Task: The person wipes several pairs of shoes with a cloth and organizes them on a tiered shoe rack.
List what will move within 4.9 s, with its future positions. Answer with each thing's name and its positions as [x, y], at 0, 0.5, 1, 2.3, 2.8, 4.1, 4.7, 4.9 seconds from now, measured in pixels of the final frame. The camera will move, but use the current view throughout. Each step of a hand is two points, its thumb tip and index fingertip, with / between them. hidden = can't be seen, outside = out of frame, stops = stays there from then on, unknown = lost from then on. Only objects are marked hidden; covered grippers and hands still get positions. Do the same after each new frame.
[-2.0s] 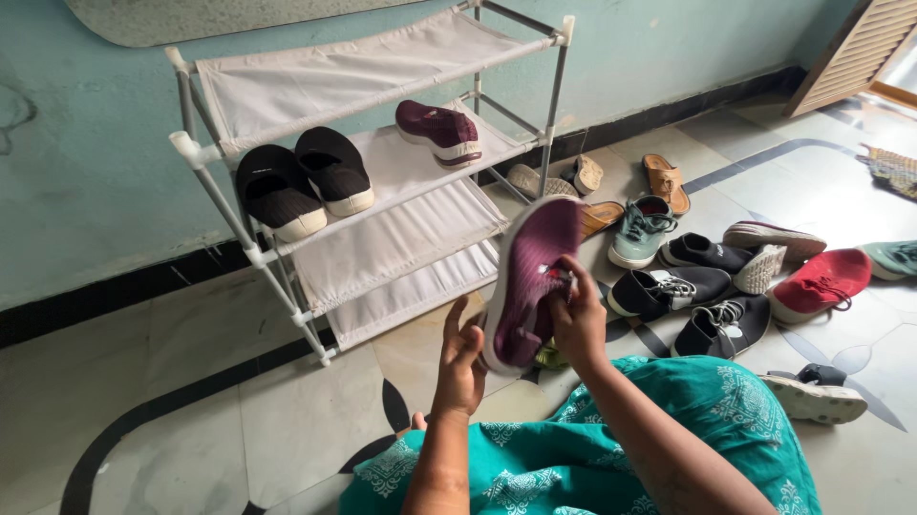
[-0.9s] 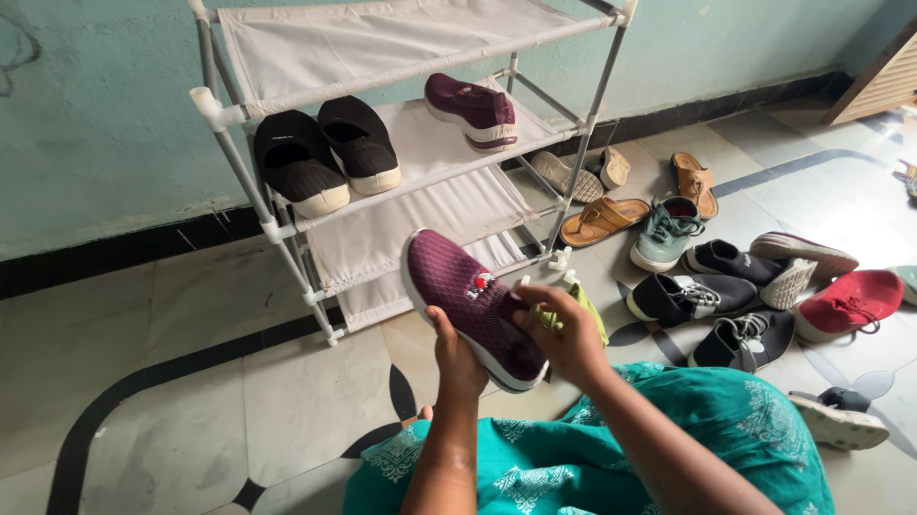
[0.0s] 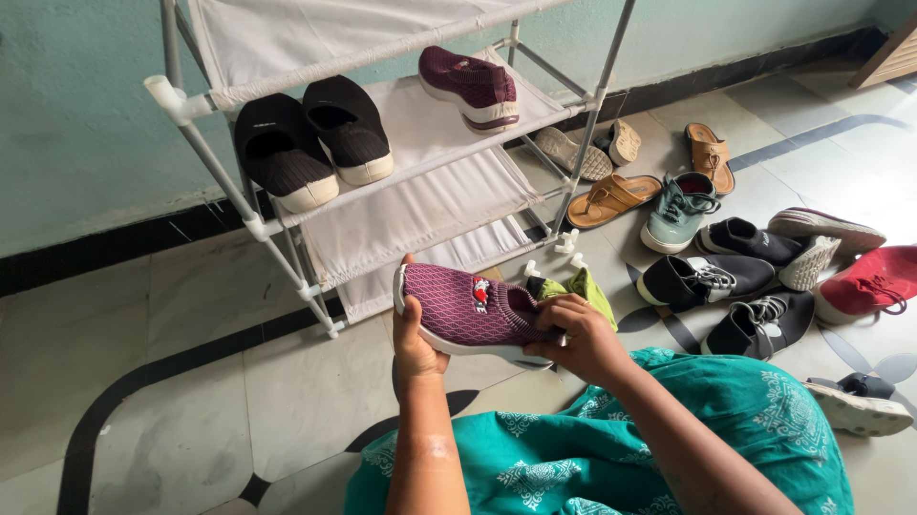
maroon knit shoe with red logo: [476, 310] [480, 318] [480, 325] [471, 326] [460, 322] [480, 325] [496, 287] [491, 284]
left hand: [409, 305]/[411, 262] [460, 301]/[444, 271] [447, 289]/[445, 283] [408, 290]/[418, 280] [368, 305]/[395, 282] [374, 301]/[413, 259] [492, 305]/[445, 259] [467, 306]/[443, 260]
right hand: [529, 353]/[543, 328] [478, 376]/[483, 273] [479, 365]/[484, 303] [507, 322]/[522, 276] [534, 306]/[540, 303] [582, 366]/[521, 322] [555, 359]/[538, 299] [552, 355]/[532, 304]

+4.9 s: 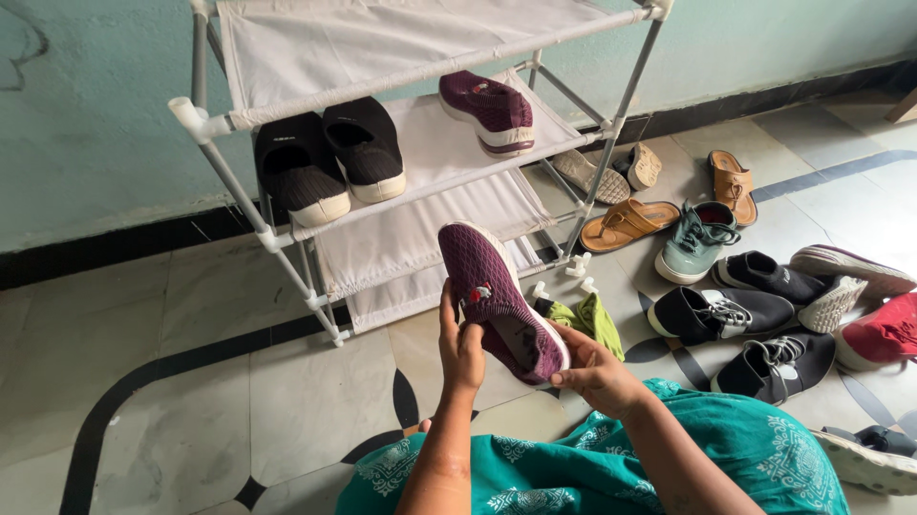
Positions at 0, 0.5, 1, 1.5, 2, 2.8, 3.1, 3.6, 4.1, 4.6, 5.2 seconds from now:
maroon knit shoe with red logo: [497, 303] [516, 265] [452, 145] [433, 121] [426, 126] [431, 135] stops
left hand: [472, 324]/[450, 276] [452, 308]/[424, 274] [401, 297]/[380, 281] [415, 289]/[400, 275] [421, 287]/[407, 274] [423, 293]/[409, 281] [425, 293]/[411, 281] [427, 291]/[411, 281] [435, 297]/[416, 286] [463, 321]/[439, 305] [449, 368]/[422, 349]
right hand: [554, 379]/[538, 324] [565, 353]/[543, 309] [484, 174]/[477, 181] [457, 122]/[448, 134] [450, 130]/[442, 140] [512, 114]/[526, 85] [488, 145]/[525, 91] [481, 156]/[519, 89] [597, 312]/[604, 265] [577, 365]/[587, 349] [639, 281]/[649, 250]

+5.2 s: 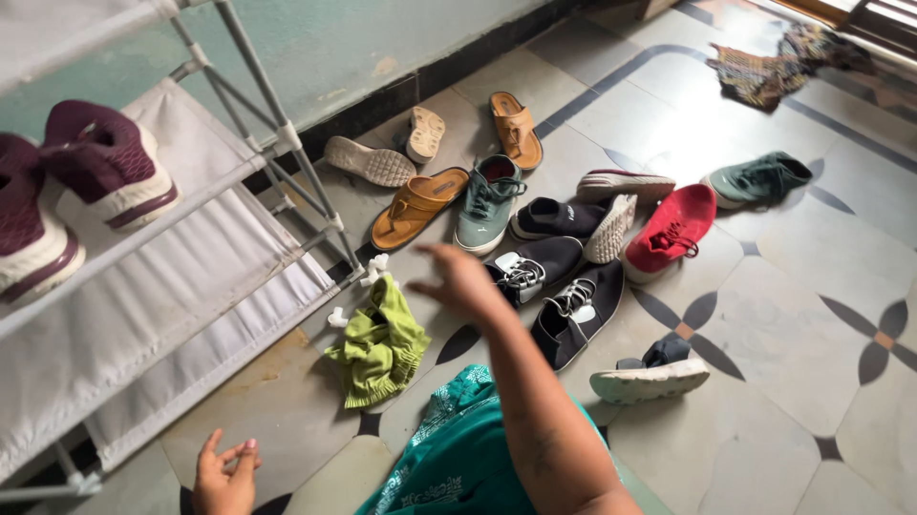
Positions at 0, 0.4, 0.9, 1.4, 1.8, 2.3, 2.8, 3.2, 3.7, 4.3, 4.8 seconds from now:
purple checkered slip-on shoe: [625, 186] [625, 186] [625, 186] [615, 197] [534, 201] [374, 324] [277, 393] [272, 386] [288, 393] [270, 383] [284, 390]
lime green cloth: [378, 345] [378, 345] [364, 344] [371, 340] [370, 342] [345, 340] [345, 340] [345, 340] [345, 340] [353, 350] [349, 357]
left hand: [255, 442]/[217, 431] [279, 417]/[251, 406] [407, 369]/[397, 340] [412, 367]/[400, 339] [420, 366]/[403, 338] [349, 402]/[334, 339] [313, 418]/[273, 366] [284, 388]/[259, 359] [274, 372]/[241, 360] [284, 373]/[236, 373] [289, 371]/[238, 375]
right hand: [411, 291]/[416, 249] [502, 233]/[516, 217] [559, 211]/[578, 183] [594, 201]/[592, 198] [537, 245]/[527, 226] [369, 371]/[353, 352] [308, 436]/[317, 408] [301, 433]/[285, 370] [331, 370]/[330, 343] [378, 346]/[383, 331] [381, 401]/[370, 374]

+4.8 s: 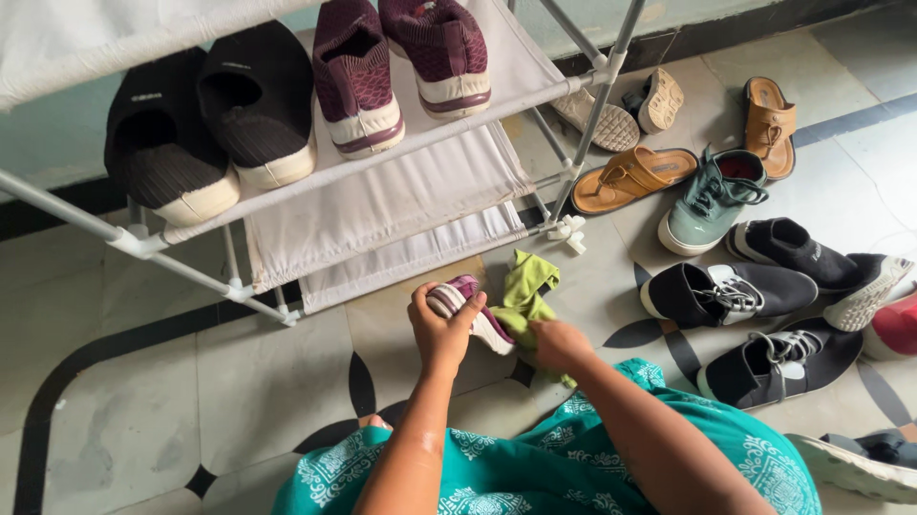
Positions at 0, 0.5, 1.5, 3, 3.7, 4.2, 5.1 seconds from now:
purple checkered slip-on shoe: [471, 312] [474, 317] [444, 325] [487, 311] [469, 280] [475, 306] [495, 278]
lime green cloth: [530, 305] [534, 313] [537, 311] [579, 258] [486, 312] [525, 266] [501, 321]
left hand: [480, 297]/[435, 283] [456, 307]/[455, 283] [471, 318]/[441, 322] [478, 303]/[479, 287] [453, 294]/[457, 291] [454, 290]/[467, 285] [440, 276]/[482, 292]
right hand: [533, 354]/[527, 325] [536, 353]/[517, 332] [522, 311]/[540, 297] [578, 254]/[594, 231] [518, 338]/[501, 296] [541, 308]/[529, 269] [508, 338]/[498, 317]

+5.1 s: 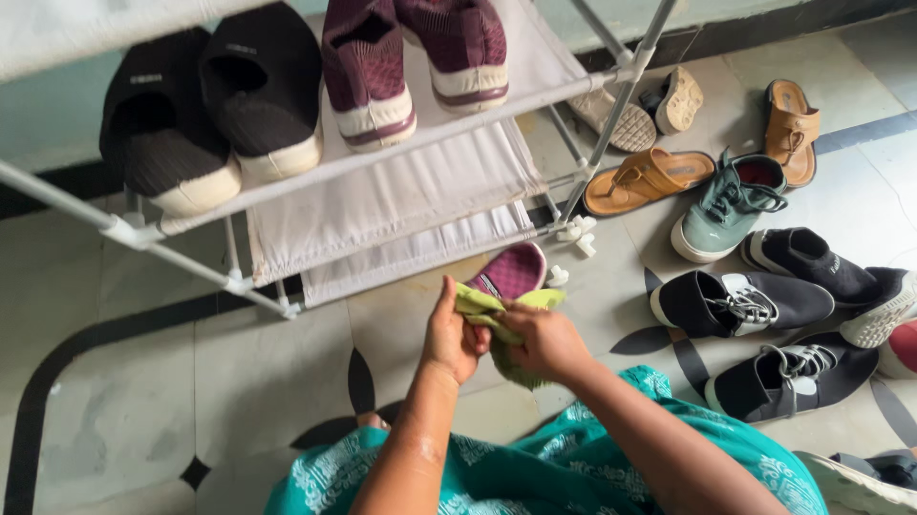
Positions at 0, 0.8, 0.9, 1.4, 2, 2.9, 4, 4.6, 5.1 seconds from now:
purple checkered slip-on shoe: [504, 280] [525, 290] [528, 290] [539, 295] [542, 302] [535, 302] [489, 291] [527, 262] [531, 260]
lime green cloth: [509, 323] [568, 346] stops
left hand: [447, 275]/[490, 293] [446, 272]/[498, 282] [447, 270]/[499, 281] [542, 321]/[493, 269] [554, 347]/[527, 292] [526, 313]/[519, 292] [481, 275]/[467, 274] [517, 303]/[513, 276] [520, 314]/[509, 272]
right hand: [515, 341]/[505, 319] [540, 326]/[546, 241] [541, 324]/[549, 250] [549, 310]/[561, 266] [546, 310]/[553, 267] [548, 298]/[543, 264] [494, 329]/[494, 296] [546, 280]/[540, 254] [548, 303]/[553, 246]

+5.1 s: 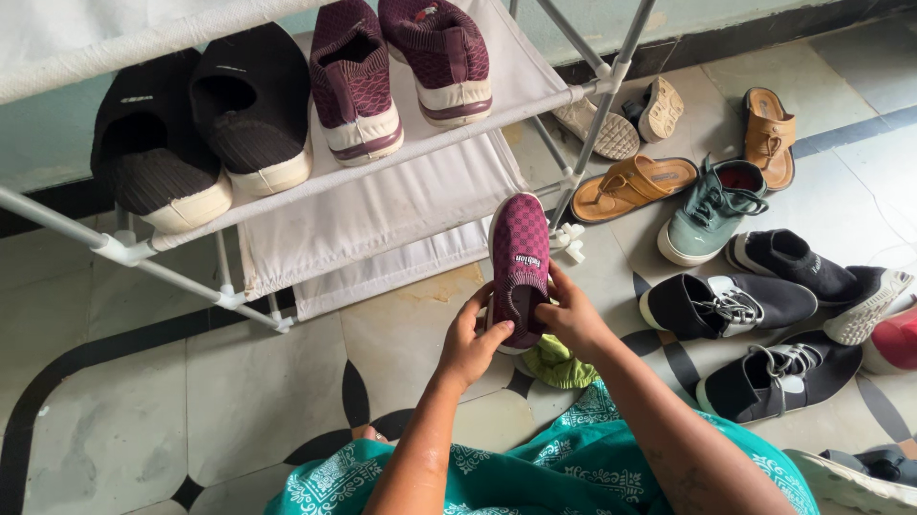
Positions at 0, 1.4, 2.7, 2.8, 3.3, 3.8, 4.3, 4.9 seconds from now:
purple checkered slip-on shoe: [519, 270] [474, 294] [583, 333] [587, 329] [581, 340] [578, 340] [564, 341] [531, 351]
left hand: [510, 324]/[498, 283] [474, 331]/[466, 299] [513, 280]/[492, 228] [488, 255]/[486, 214] [466, 226]/[463, 215] [464, 234]/[466, 204] [485, 239]/[492, 215] [495, 334]/[466, 282]
right hand: [537, 312]/[540, 256] [505, 371]/[493, 326] [584, 362]/[598, 343] [582, 357]/[597, 341] [579, 362]/[587, 345] [577, 364]/[588, 346] [565, 365]/[574, 347] [538, 379]/[546, 358]

